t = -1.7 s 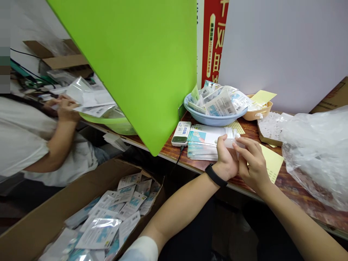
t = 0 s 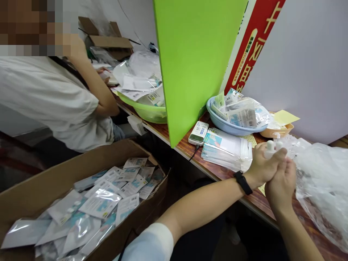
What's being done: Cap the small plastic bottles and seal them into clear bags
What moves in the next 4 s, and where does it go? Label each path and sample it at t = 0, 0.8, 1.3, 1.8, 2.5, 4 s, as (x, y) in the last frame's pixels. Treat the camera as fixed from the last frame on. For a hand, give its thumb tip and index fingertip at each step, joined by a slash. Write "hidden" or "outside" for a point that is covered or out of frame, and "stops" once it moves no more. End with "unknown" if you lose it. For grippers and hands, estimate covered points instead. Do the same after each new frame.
bunch of small translucent plastic bottles: (273, 149) (282, 159) (262, 158) (254, 156) (270, 160) hidden
clear bag with teal and white card: (226, 144) (226, 144) (233, 149) (238, 148) (255, 150) (274, 164)
left hand: (290, 150)/(277, 153) (239, 167)/(234, 145) (239, 146)/(238, 152) (253, 165)/(256, 155) (253, 156)/(267, 149) (279, 182)/(307, 168)
right hand: (284, 159)/(275, 155) (292, 156)/(283, 158) (266, 151)/(261, 155) (260, 146)/(258, 155) (304, 154)/(275, 147) (301, 179)/(281, 185)

